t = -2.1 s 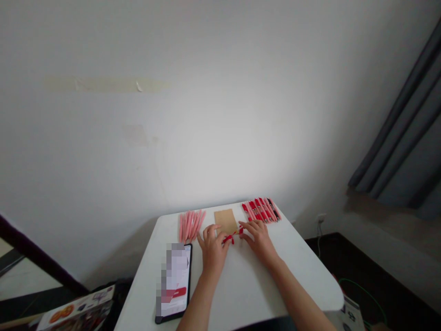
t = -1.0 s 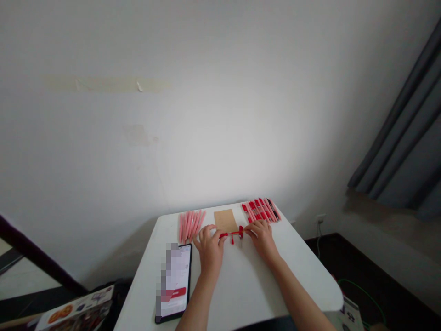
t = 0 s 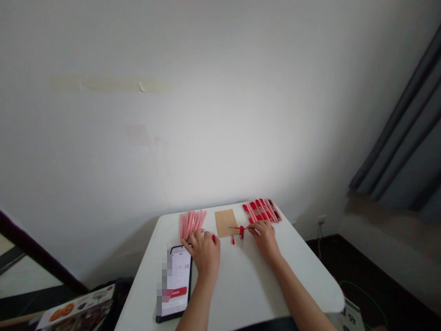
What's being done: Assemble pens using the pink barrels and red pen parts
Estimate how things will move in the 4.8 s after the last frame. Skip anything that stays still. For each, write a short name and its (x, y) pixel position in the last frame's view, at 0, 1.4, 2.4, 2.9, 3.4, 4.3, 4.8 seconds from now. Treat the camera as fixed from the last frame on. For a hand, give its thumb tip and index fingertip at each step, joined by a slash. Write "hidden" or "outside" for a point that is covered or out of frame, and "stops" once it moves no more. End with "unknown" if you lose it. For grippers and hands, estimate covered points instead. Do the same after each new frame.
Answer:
red ink refill: (235, 228) (233, 234) (226, 243) hidden hidden hidden hidden
left hand: (213, 237)/(210, 237) (220, 238)/(220, 237) (217, 241)/(216, 239) (216, 239)/(216, 235) (218, 240)/(214, 231) (220, 252)/(213, 238) (220, 252)/(212, 239)
right hand: (250, 228)/(247, 228) (249, 229)/(246, 230) (227, 230)/(226, 232) (232, 227)/(227, 227) (243, 224)/(236, 222) (249, 240)/(242, 231) (239, 244)/(234, 240)

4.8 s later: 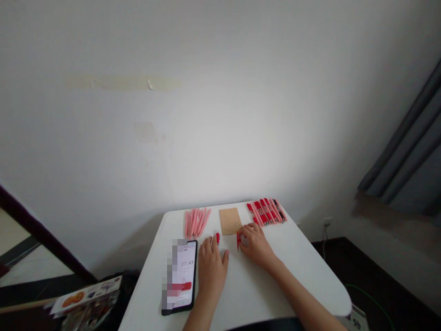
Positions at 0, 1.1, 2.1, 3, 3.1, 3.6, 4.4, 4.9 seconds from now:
left hand: (224, 250)/(217, 236) (237, 240)/(241, 235) (239, 240)/(241, 237) (234, 237)/(236, 236) stops
right hand: (243, 243)/(239, 238) (244, 236)/(247, 230) (247, 235)/(246, 234) (250, 233)/(245, 230) (251, 234)/(244, 230) (248, 236)/(243, 236) (250, 233)/(246, 233) (250, 234)/(247, 234)

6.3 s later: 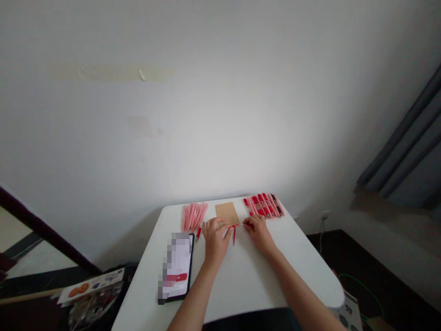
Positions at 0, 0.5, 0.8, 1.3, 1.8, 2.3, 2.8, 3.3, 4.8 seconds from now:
red ink refill: (234, 235) (234, 235) (234, 235) (234, 235) (234, 235) (232, 231) (229, 229) (230, 230) (235, 224)
left hand: (231, 228)/(231, 227) (230, 229)/(231, 227) (231, 230)/(231, 227) (231, 230)/(230, 227) (233, 233)/(230, 229) (231, 235)/(230, 232) (225, 231)/(226, 231) (226, 231)/(228, 229) (204, 232)/(205, 231)

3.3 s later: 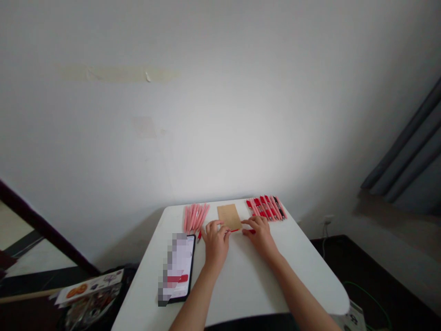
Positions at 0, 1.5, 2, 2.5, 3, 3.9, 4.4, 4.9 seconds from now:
red pen grip section: (200, 236) hidden hidden hidden hidden hidden (208, 232) (213, 231)
left hand: (228, 233)/(230, 231) (206, 233)/(206, 232) (216, 231)/(219, 230) (218, 231)/(221, 230) (222, 231)/(224, 231) (202, 232)/(198, 230) (204, 231)/(201, 229) (213, 231)/(212, 230)

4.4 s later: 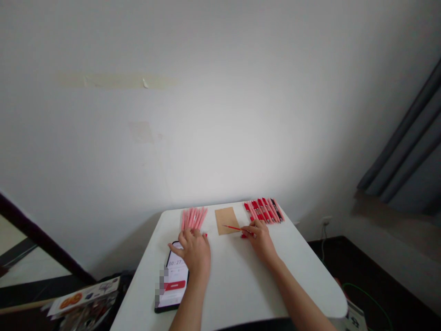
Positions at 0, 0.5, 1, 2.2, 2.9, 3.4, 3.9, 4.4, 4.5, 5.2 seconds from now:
red pen grip section: (205, 236) (211, 235) (215, 233) (225, 238) (221, 237) (218, 235) (217, 235) (218, 235) (219, 235) (223, 237)
translucent pink pen barrel: (242, 230) (242, 230) (240, 231) (234, 236) (234, 232) (231, 228) (230, 227) (232, 230) (233, 230) (233, 235)
red pen cap: (245, 236) (245, 236) (245, 236) (245, 236) (245, 236) (245, 234) (250, 226) (247, 228) (247, 228) (242, 234)
left hand: (202, 235)/(199, 234) (211, 235)/(210, 234) (215, 234)/(215, 232) (226, 238)/(227, 237) (224, 236)/(225, 234) (220, 234)/(221, 233) (219, 234)/(220, 233) (220, 235)/(221, 233) (221, 235)/(221, 234) (224, 237)/(226, 236)

